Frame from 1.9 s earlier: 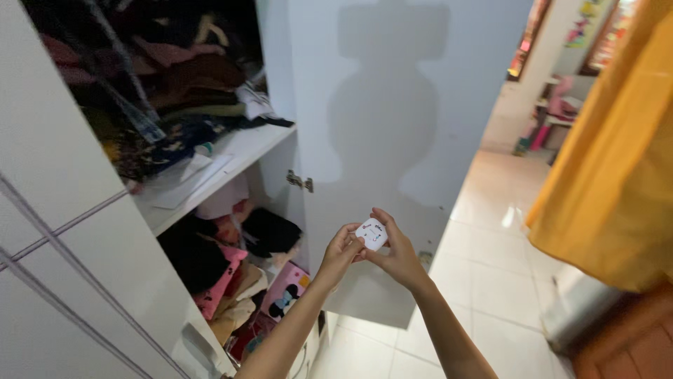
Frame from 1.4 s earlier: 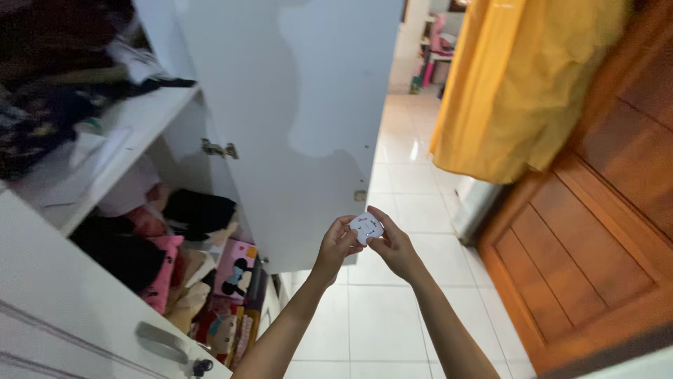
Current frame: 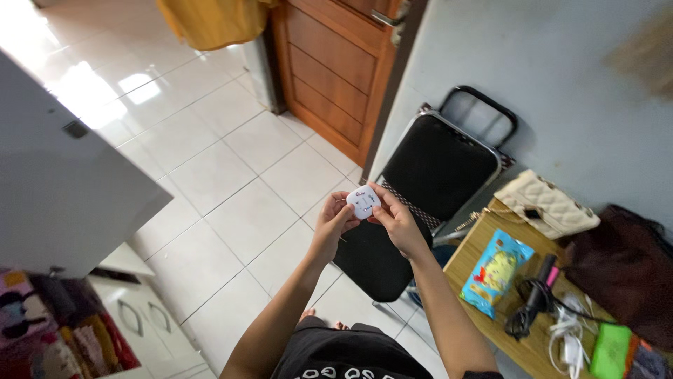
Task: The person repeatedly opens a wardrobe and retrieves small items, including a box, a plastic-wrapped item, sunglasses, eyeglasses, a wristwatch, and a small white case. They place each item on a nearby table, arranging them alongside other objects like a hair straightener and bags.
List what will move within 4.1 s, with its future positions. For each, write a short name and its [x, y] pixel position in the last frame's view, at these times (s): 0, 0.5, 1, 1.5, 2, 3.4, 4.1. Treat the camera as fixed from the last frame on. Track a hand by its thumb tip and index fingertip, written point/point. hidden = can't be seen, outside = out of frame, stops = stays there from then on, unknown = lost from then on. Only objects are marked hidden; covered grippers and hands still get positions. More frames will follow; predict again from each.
small white square case: [363, 202] [419, 222] [447, 264] [498, 339] outside outside outside
left hand: [350, 203]/[352, 196] [409, 214]/[413, 212] [443, 250]/[446, 250] [500, 327]/[504, 324] outside outside outside
right hand: [375, 207]/[368, 187] [433, 227]/[436, 208] [463, 269]/[471, 254] [519, 354]/[532, 341] outside outside outside

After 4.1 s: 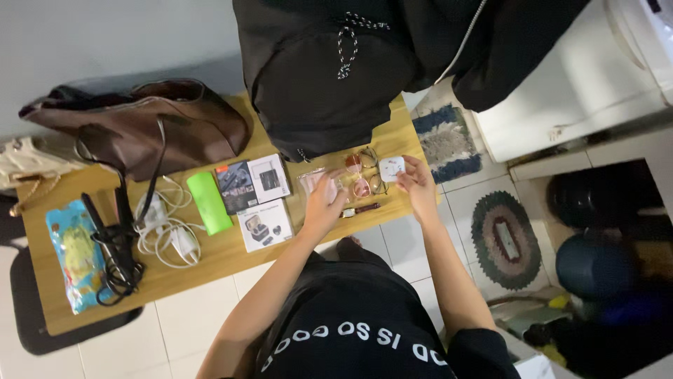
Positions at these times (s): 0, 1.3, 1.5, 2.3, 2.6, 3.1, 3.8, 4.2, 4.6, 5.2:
left hand: [344, 190]/[341, 170] [342, 196]/[333, 179] [336, 198]/[327, 182] [252, 245]/[223, 232] [189, 304]/[150, 300] outside outside outside outside outside
right hand: [400, 173]/[402, 158] [399, 164]/[407, 150] [392, 164]/[397, 146] [269, 218]/[256, 193] [200, 272]/[180, 248] outside outside outside outside outside

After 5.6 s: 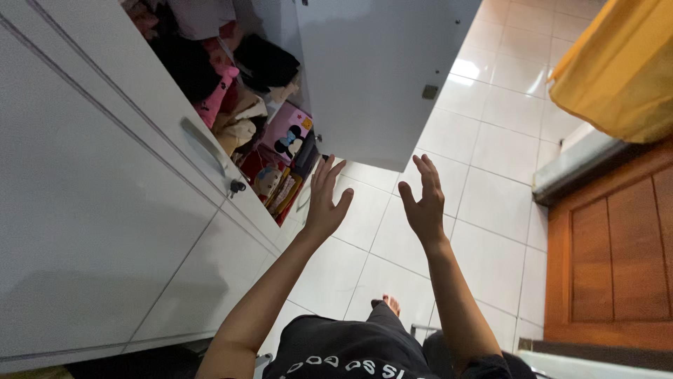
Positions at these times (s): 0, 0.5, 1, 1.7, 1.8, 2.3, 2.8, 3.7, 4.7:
white mirrored wardrobe door: [381, 76] [381, 76] [381, 76] outside outside [347, 46] [272, 63] [243, 64] [242, 122]
left hand: [352, 191]/[345, 164] [378, 125]/[369, 98] [404, 98]/[390, 74] [376, 122]/[361, 101] [368, 129]/[352, 108] [308, 175]/[288, 153] [241, 214]/[217, 190] [216, 215]/[190, 192] [161, 356]/[100, 359]
right hand: [400, 182]/[415, 157] [433, 101]/[451, 73] [467, 29]/[483, 11] [463, 69]/[449, 67] [454, 80]/[441, 70] [370, 121]/[364, 118] [289, 142]/[287, 127] [240, 159]/[243, 118] [151, 334]/[108, 300]

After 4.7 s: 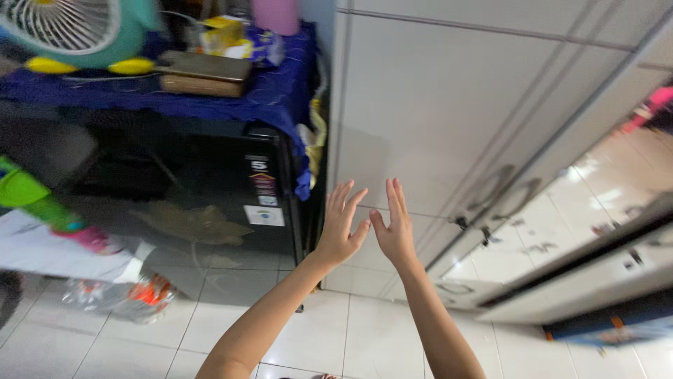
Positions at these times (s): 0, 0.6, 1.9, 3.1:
dark smartphone: [205, 66] [205, 66] [186, 62] [71, 130]
left hand: [368, 221]/[364, 190] [263, 199]/[250, 166] [166, 81]/[141, 45] [98, 163]/[70, 139]
right hand: [372, 210]/[390, 179] [270, 178]/[277, 135] [210, 88]/[215, 54] [113, 160]/[100, 120]

